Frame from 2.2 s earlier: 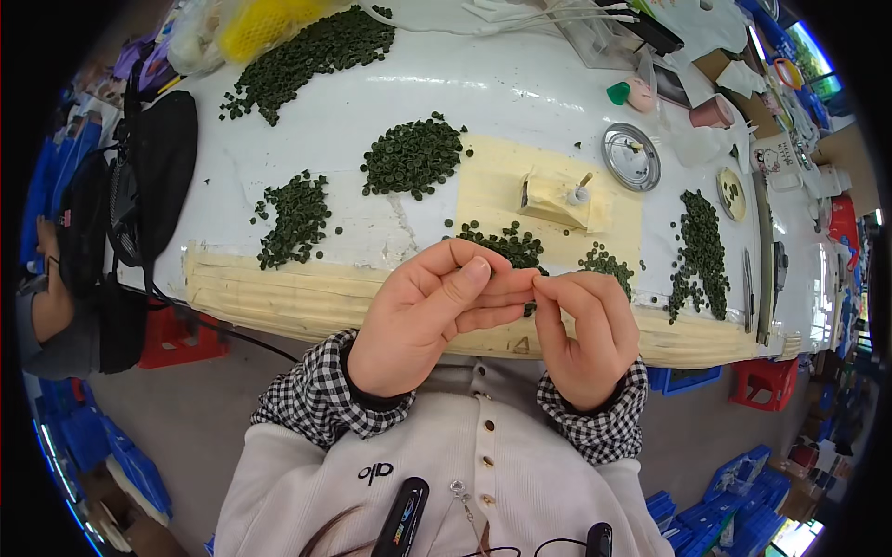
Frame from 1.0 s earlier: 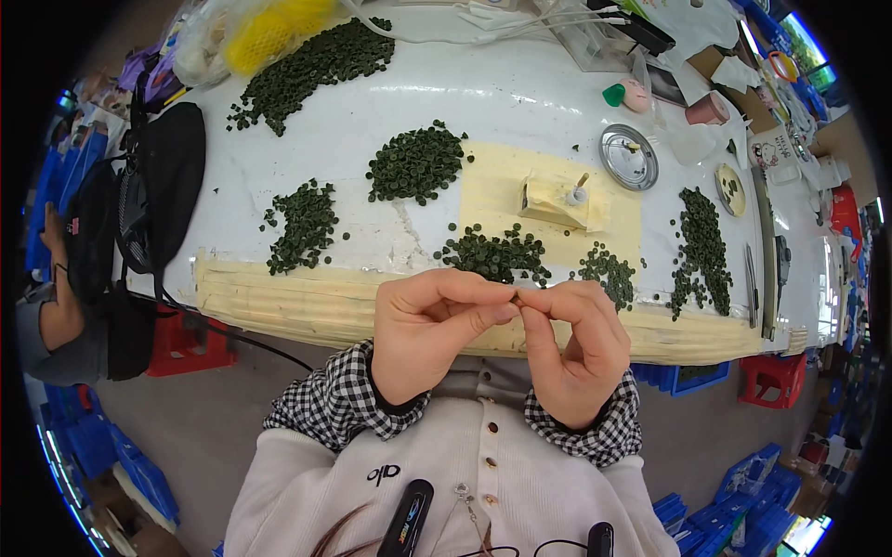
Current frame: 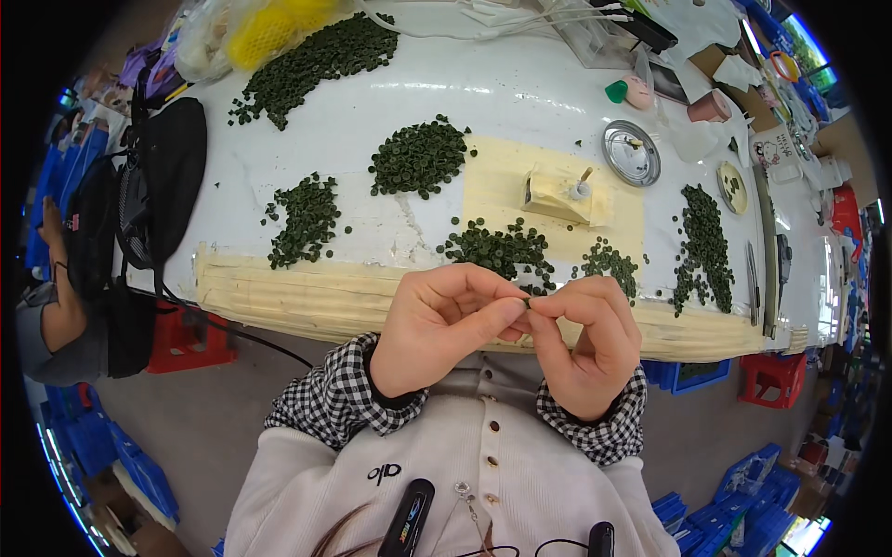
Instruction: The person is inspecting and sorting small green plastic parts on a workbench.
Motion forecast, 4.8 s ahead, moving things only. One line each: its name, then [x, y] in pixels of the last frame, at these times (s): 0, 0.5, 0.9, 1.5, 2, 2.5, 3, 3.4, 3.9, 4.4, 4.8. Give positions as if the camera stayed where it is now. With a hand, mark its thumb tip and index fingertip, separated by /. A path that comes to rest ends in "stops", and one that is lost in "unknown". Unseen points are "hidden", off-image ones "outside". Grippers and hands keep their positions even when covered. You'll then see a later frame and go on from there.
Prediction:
handful of small green plastic parts: [298, 234] [298, 234] [298, 234] [298, 234] [298, 234] [298, 234] [298, 234] [296, 231] [276, 230] [264, 220] [246, 211]
left hand: [506, 312]/[519, 295] [505, 320]/[512, 303] [510, 316]/[515, 298] [515, 306]/[519, 291] [502, 310]/[516, 289] [476, 269]/[490, 252] [321, 269]/[259, 203] [330, 250]/[284, 206] [316, 223]/[289, 215] [287, 203]/[277, 206] [241, 171]/[255, 195]
right hand: [537, 312]/[545, 300] [536, 317]/[538, 300] [539, 310]/[544, 295] [539, 306]/[547, 288] [537, 307]/[540, 293] [553, 291]/[562, 277] [550, 292]/[554, 280] [546, 290]/[548, 281] [542, 293]/[543, 279] [539, 292]/[542, 280] unknown

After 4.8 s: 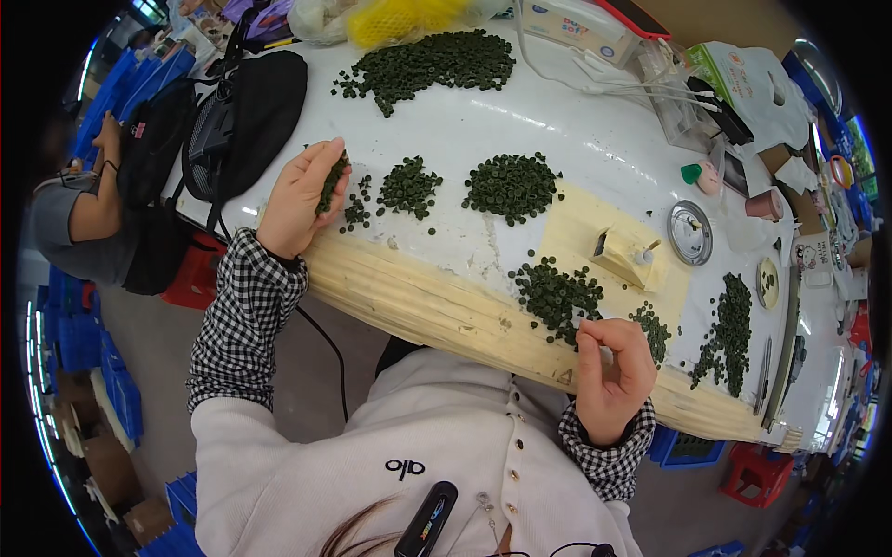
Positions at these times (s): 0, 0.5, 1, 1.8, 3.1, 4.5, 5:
handful of small green plastic parts: [332, 181] [326, 169] [310, 186] [514, 331] [509, 330] [518, 319] [530, 316]
small green plastic part: hidden hidden hidden hidden hidden [690, 324] [669, 339]
left hand: [338, 142]/[344, 168] [328, 151]/[336, 158] [319, 148]/[317, 172] [552, 333]/[562, 344] [532, 349]/[539, 345] [539, 336]/[547, 330] unknown

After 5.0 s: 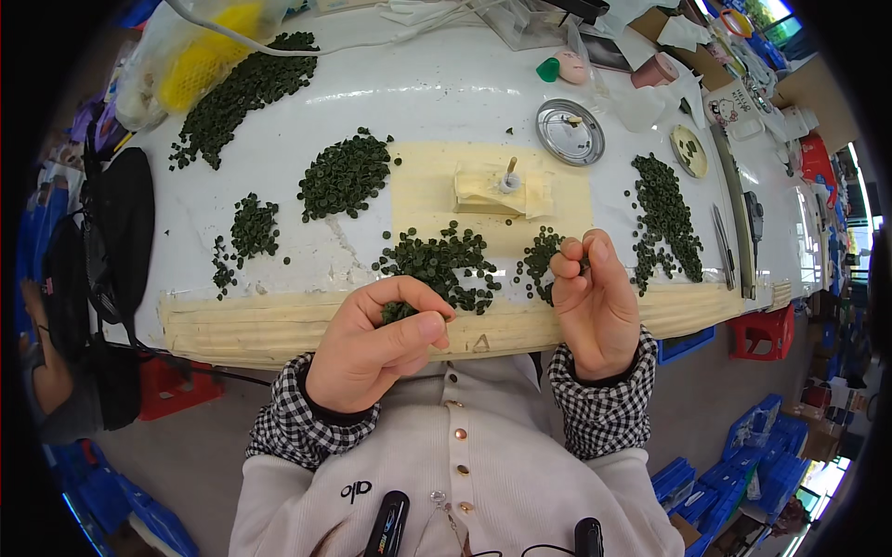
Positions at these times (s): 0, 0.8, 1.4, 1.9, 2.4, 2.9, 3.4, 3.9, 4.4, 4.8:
handful of small green plastic parts: [401, 307] [420, 292] [428, 298] [430, 298] [424, 300] [424, 295] [425, 307] [421, 303] [417, 307] [419, 310]
small green plastic part: [584, 260] [535, 273] [491, 284] [487, 280] [491, 287] [491, 289] [492, 296] stops
right hand: [599, 246]/[592, 243] [519, 272]/[501, 265] [505, 293]/[502, 273] [499, 293]/[503, 273] [503, 299]/[504, 274] [504, 304]/[502, 276] [504, 307]/[504, 285] stops

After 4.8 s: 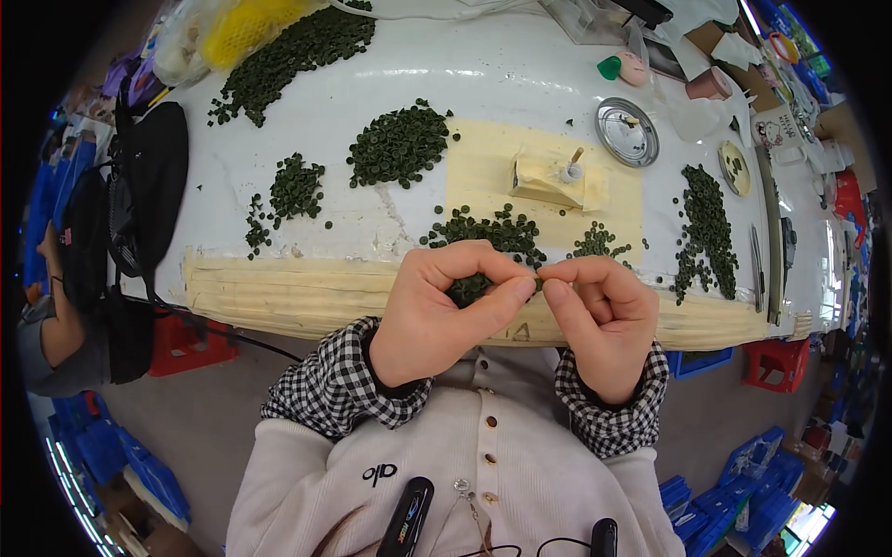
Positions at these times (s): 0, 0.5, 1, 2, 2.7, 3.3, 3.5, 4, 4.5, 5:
handful of small green plastic parts: [467, 290] [467, 288] [435, 259] [433, 250] [440, 273] [434, 254] [433, 253] [451, 260] [456, 265] [453, 273]
small green plastic part: hidden hidden hidden hidden hidden hidden [604, 263] [557, 277] [539, 277] [542, 281]
left hand: [520, 292]/[524, 288] [516, 284]/[517, 295] [482, 238]/[488, 256] [464, 238]/[488, 247] [461, 235]/[496, 223] [465, 241]/[491, 239] [465, 237]/[493, 237] [486, 254]/[511, 242] [491, 261]/[514, 252] [494, 281]/[512, 258]
right hand: [550, 291]/[549, 271] [541, 292]/[544, 273] [620, 252]/[578, 218] [631, 260]/[607, 231] [603, 272]/[609, 262] [617, 266]/[620, 256] [618, 270]/[622, 260] [571, 284]/[573, 271] [548, 287]/[555, 275] [551, 294]/[553, 273]

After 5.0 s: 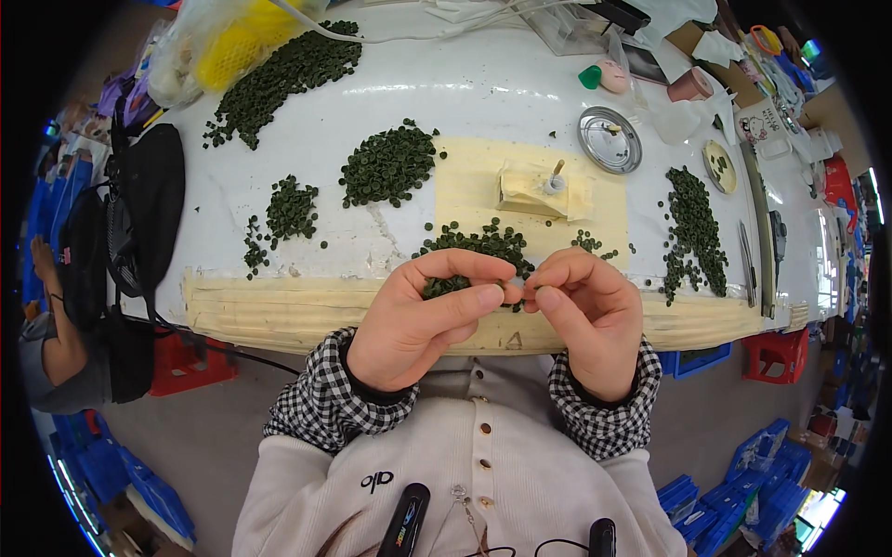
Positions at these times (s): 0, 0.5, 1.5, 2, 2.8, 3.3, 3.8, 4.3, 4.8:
handful of small green plastic parts: [445, 287] [446, 291] [446, 296] [447, 295] [441, 299] [441, 298] [432, 296] [422, 293] [446, 302]
small green plastic part: [530, 291] [517, 288] [511, 294] [515, 291] [511, 290] [508, 292] hidden hidden hidden
left hand: [484, 293]/[501, 270] [491, 296]/[504, 275] [487, 283]/[513, 290] [493, 289]/[505, 288] [494, 300]/[496, 294] [494, 297]/[494, 297] [421, 244]/[449, 249] [427, 255]/[468, 251] [453, 255]/[496, 268]
right hand: [540, 303]/[540, 283] [528, 300]/[535, 288] [514, 308]/[525, 293] [522, 303]/[530, 287] [518, 306]/[521, 284] [517, 302]/[516, 285] [588, 292]/[594, 281] [583, 282]/[588, 269] [602, 283]/[597, 261]

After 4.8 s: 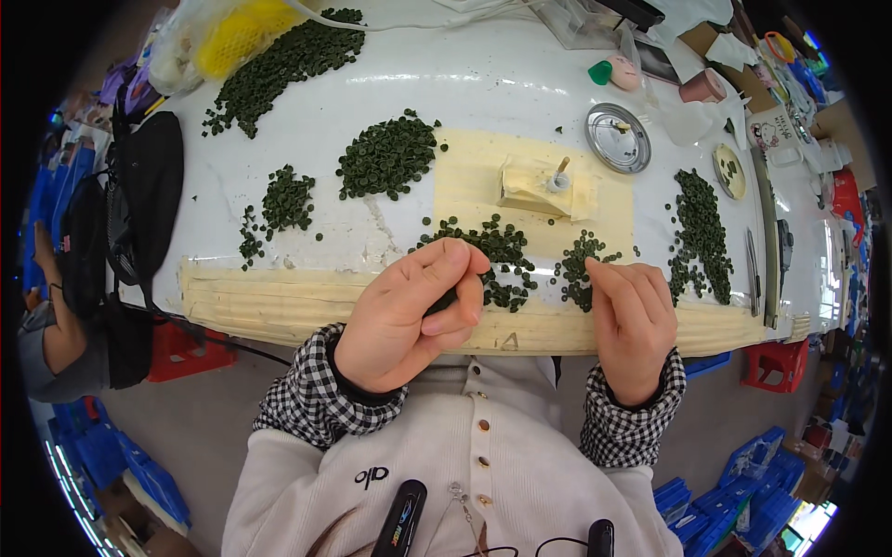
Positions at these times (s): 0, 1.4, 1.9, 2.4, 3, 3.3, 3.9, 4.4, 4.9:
handful of small green plastic parts: [440, 301] [432, 278] [430, 274] [428, 282] [425, 285] [421, 284] [422, 286] [419, 290] [417, 295]
left hand: [450, 253]/[494, 268] [474, 283]/[484, 266] [471, 278]/[484, 260] [486, 296]/[488, 274] [482, 296]/[487, 273] stops
right hand: [604, 285]/[600, 264] [525, 298]/[522, 278] [515, 293]/[522, 282] [512, 287]/[517, 271] [513, 284]/[516, 265] [517, 286]/[513, 265] [524, 304]/[508, 277] [537, 297]/[507, 278] [536, 299]/[505, 275]

